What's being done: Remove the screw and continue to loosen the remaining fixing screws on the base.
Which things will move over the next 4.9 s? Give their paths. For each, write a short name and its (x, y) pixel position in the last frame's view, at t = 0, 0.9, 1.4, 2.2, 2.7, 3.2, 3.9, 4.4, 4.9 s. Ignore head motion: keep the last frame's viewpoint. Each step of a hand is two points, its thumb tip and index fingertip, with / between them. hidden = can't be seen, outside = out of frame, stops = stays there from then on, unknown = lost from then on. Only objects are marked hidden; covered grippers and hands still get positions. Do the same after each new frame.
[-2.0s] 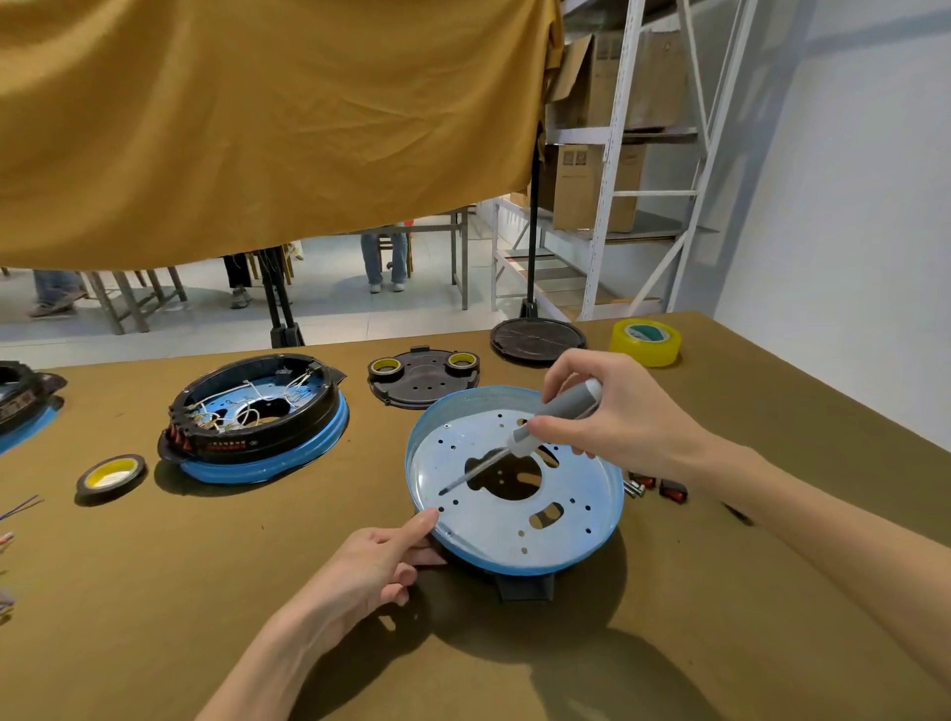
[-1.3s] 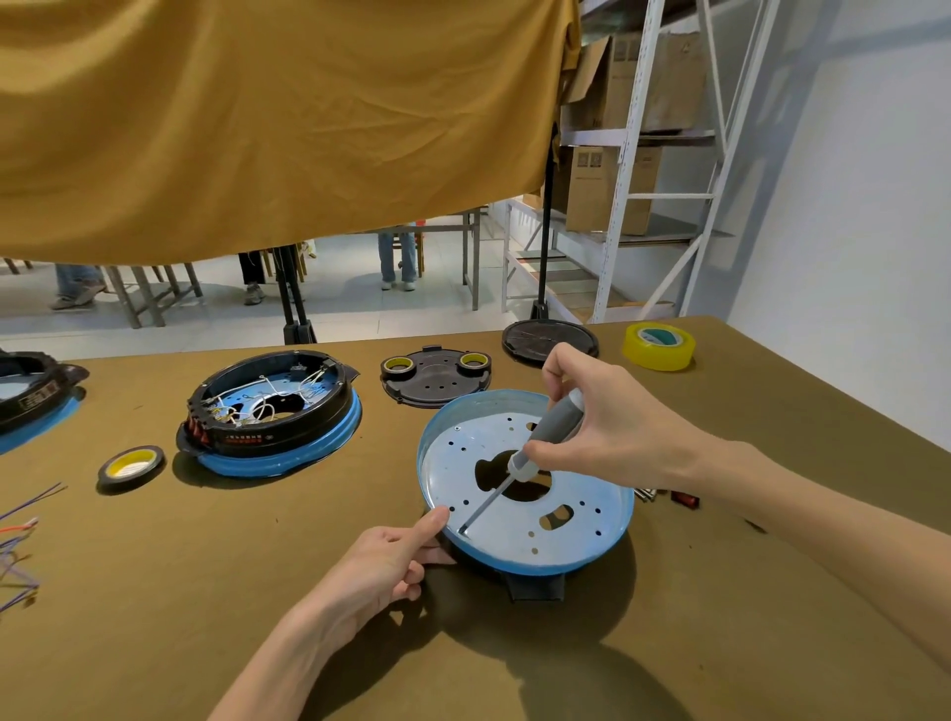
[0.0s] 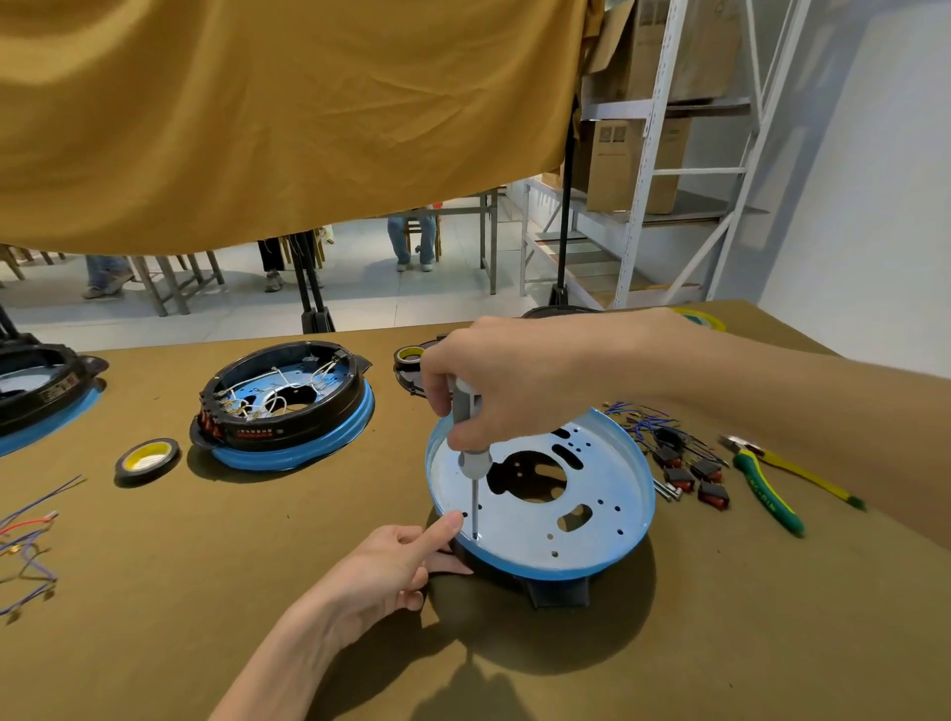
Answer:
gray and white screwdriver: (473, 450) (472, 458) (487, 460) (462, 448) (484, 468) (473, 477) (460, 470) (454, 461) (450, 461)
round blue and black base without wires: (539, 485) (538, 488) (537, 489) (537, 490) (535, 489) (535, 490) (537, 491) (538, 491) (546, 504)
left hand: (461, 509)/(465, 549) (462, 515)/(472, 564) (461, 516)/(473, 560) (461, 514)/(475, 556) (460, 513)/(472, 558) (461, 516)/(472, 564) (457, 518)/(469, 564) (463, 517)/(460, 547) (463, 529)/(456, 535)
right hand: (441, 438)/(441, 410) (410, 417)/(455, 388) (421, 416)/(474, 393) (433, 481)/(460, 420) (415, 441)/(445, 399) (411, 464)/(469, 415) (460, 474)/(421, 456) (416, 485)/(413, 431) (439, 451)/(399, 409)

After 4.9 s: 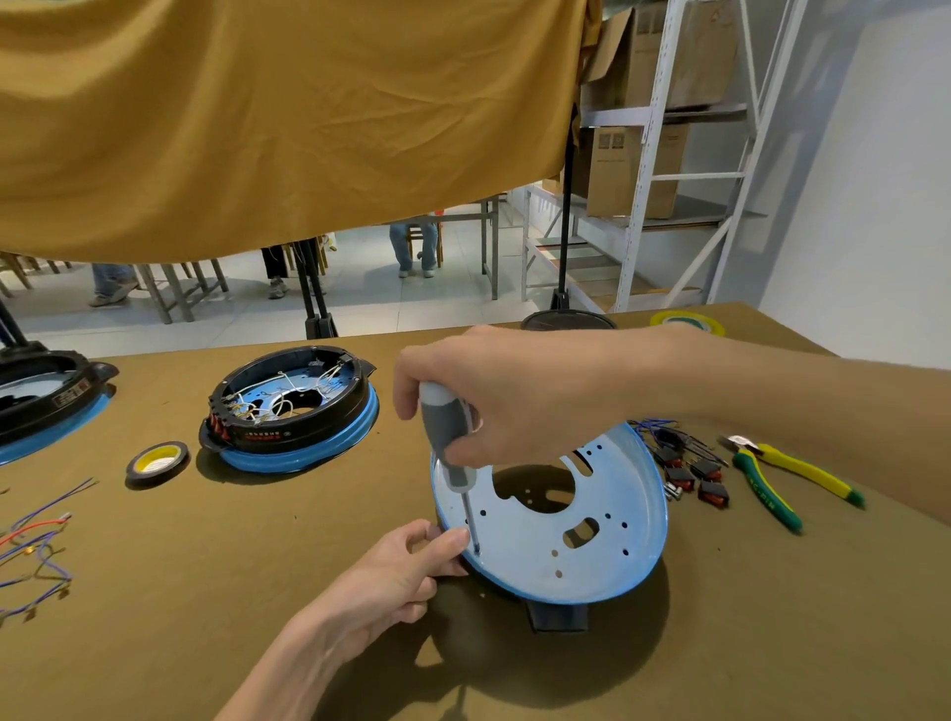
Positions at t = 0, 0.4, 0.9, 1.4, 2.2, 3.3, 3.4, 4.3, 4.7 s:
gray and white screwdriver: (455, 458) (475, 464) (473, 464) (487, 480) (475, 485) (478, 483) (470, 485) (478, 492) (482, 483)
right hand: (444, 448)/(405, 408) (468, 450)/(451, 433) (454, 484)/(430, 425) (428, 436)/(450, 390) (443, 456)/(425, 414) (457, 464)/(442, 429) (468, 492)/(428, 441) (433, 449)/(455, 421) (475, 471)/(449, 438)

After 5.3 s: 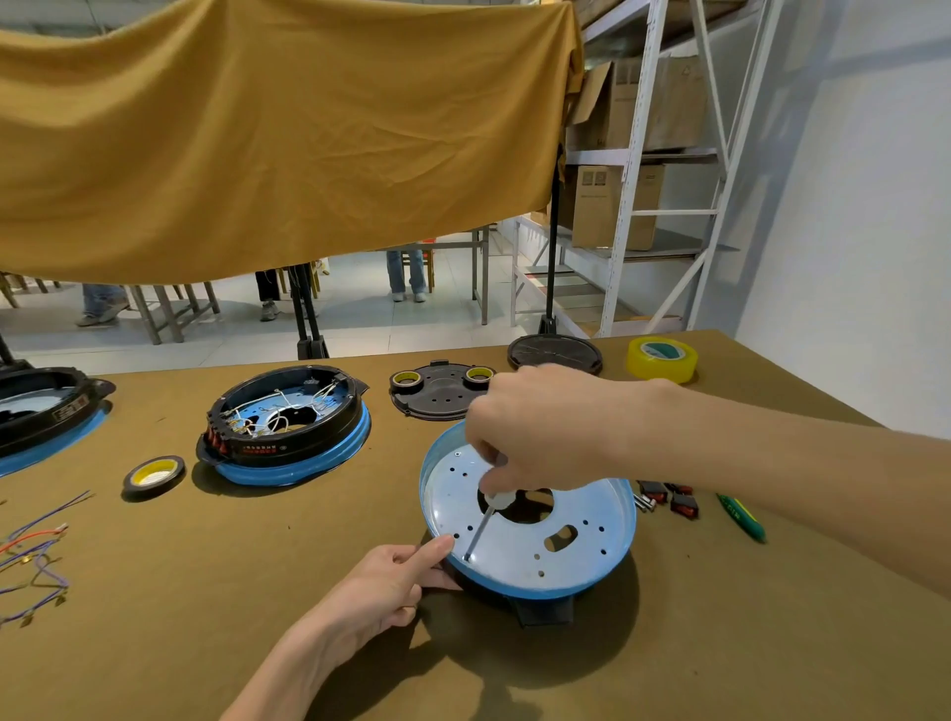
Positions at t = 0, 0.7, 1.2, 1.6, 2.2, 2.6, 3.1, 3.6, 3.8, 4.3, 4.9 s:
gray and white screwdriver: (502, 497) (501, 488) (639, 464) (612, 500) (607, 514) stops
round blue and black base without wires: (528, 507) (524, 507) (498, 500) (483, 493) (492, 494) (499, 498) stops
small silver screw: (467, 557) (458, 553) (425, 541) (425, 541) (425, 541) (430, 539) hidden hidden hidden hidden hidden
left hand: (453, 531)/(456, 558) (443, 521)/(445, 554) (414, 508)/(416, 535) (414, 519)/(403, 537) (424, 527)/(422, 545) (420, 516)/(426, 543) (411, 512)/(422, 538) (414, 515)/(424, 542) (412, 516)/(427, 544) (414, 517)/(427, 545) (416, 526)/(433, 558)
right hand: (473, 478)/(499, 456) (503, 467)/(521, 452) (623, 456)/(651, 475) (598, 492)/(626, 502) (445, 516)/(446, 518) (429, 535)/(424, 529) (426, 536)/(418, 532) (424, 537)/(419, 527) (426, 538)/(419, 540) (426, 540)/(414, 536) (429, 543)/(418, 550)

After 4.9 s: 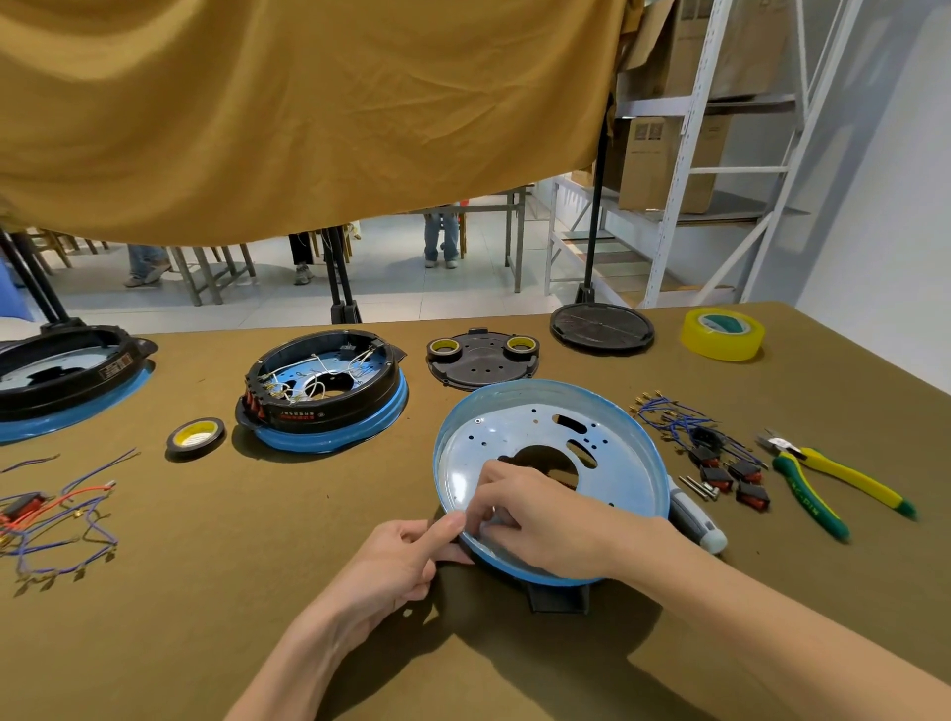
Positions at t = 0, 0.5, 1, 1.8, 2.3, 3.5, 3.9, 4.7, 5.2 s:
round blue and black base without wires: (551, 486) (553, 485) (554, 486) (552, 485) (551, 487) (552, 489) (548, 487) (555, 463) (545, 460)
small silver screw: hidden hidden hidden hidden hidden (484, 503) (518, 523) hidden hidden
left hand: (463, 507)/(477, 539) (465, 512)/(478, 537) (463, 512)/(479, 537) (463, 513)/(477, 543) (460, 508)/(474, 537) (458, 502)/(469, 521) (460, 495)/(459, 522) (481, 539)/(476, 506) (444, 508)/(451, 503)
right hand: (475, 525)/(462, 531) (471, 533)/(467, 521) (476, 531)/(463, 534) (468, 533)/(466, 528) (476, 530)/(462, 528) (490, 486)/(478, 485) (521, 481)/(518, 491) (505, 530)/(524, 479) (506, 526)/(522, 485)

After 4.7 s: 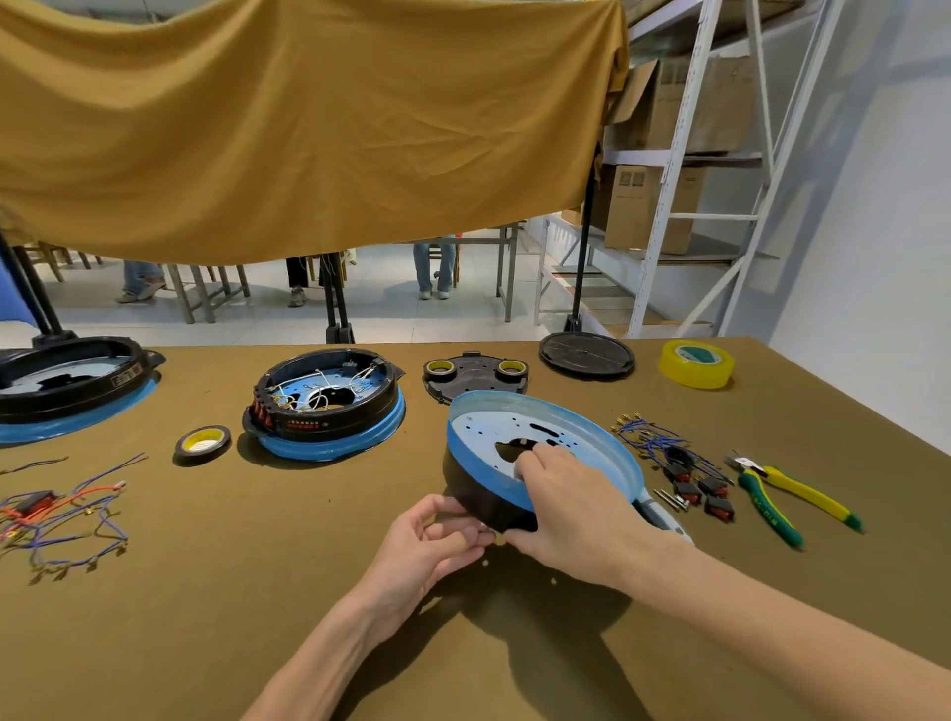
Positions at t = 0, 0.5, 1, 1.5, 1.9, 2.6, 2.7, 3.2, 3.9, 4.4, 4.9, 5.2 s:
gray and white screwdriver: (654, 513) (654, 513) (654, 513) (654, 513) (654, 513) (654, 513) (654, 513) (659, 494) (572, 478) (594, 449) (497, 463) (538, 367)
round blue and black base without wires: (542, 468) (534, 467) (531, 468) (531, 468) (531, 468) (531, 468) (531, 468) (531, 471) (554, 478) (558, 481) (560, 492) (569, 464)
small silver screw: hidden hidden hidden hidden (689, 510) hidden hidden hidden (667, 501) stops
left hand: (474, 537)/(470, 509) (441, 509)/(447, 505) (470, 487)/(456, 461) (506, 489)/(511, 469) (495, 488)/(503, 503) (495, 489)/(503, 505) (496, 489)/(503, 505) (470, 479)/(427, 438) (466, 458)/(465, 459) (485, 463)/(472, 463) (474, 458)/(470, 502) (464, 474)/(464, 464)
right hand: (497, 527)/(515, 482) (497, 525)/(512, 489) (478, 508)/(466, 491) (577, 457)/(577, 454) (694, 502)/(690, 501) (666, 482)/(664, 478) (663, 478)/(664, 472) (646, 501)/(655, 500) (558, 488)/(559, 481) (576, 463)/(574, 454) (473, 523)/(514, 497) (522, 431)/(539, 408)

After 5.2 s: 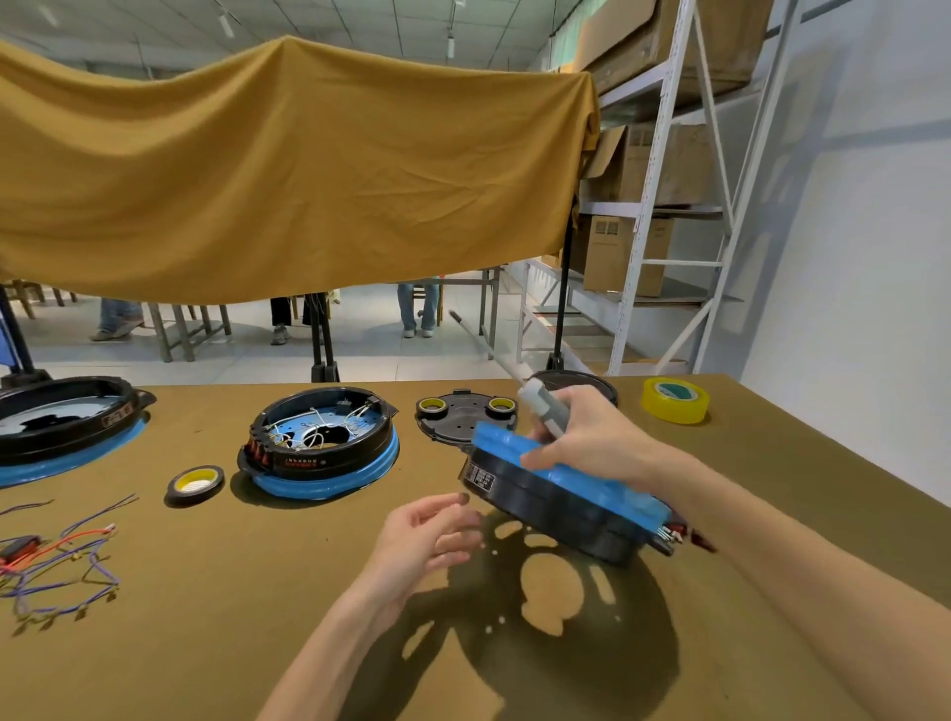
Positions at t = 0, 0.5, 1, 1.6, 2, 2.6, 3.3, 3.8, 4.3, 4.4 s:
gray and white screwdriver: (542, 403) (607, 356) (567, 396) (542, 488) (558, 479) (569, 498) (541, 489) (481, 485) (482, 481) (474, 473)
round blue and black base without wires: (565, 495) (557, 477) (537, 469) (522, 507) (528, 504) (526, 514) stops
left hand: (463, 508)/(463, 498) (485, 461)/(483, 413) (482, 504)/(470, 517) (478, 506)/(452, 541) (473, 525)/(461, 541) (462, 523)/(461, 548) (464, 524)/(465, 550) (463, 526)/(459, 553) stops
right hand: (521, 464)/(536, 442) (573, 404)/(597, 386) (534, 452)/(551, 427) (521, 502)/(552, 522) (546, 490)/(557, 487) (566, 501)/(563, 487) (531, 491)/(530, 477) (447, 449)/(478, 436) (455, 444)/(486, 442) (474, 464)/(453, 449)

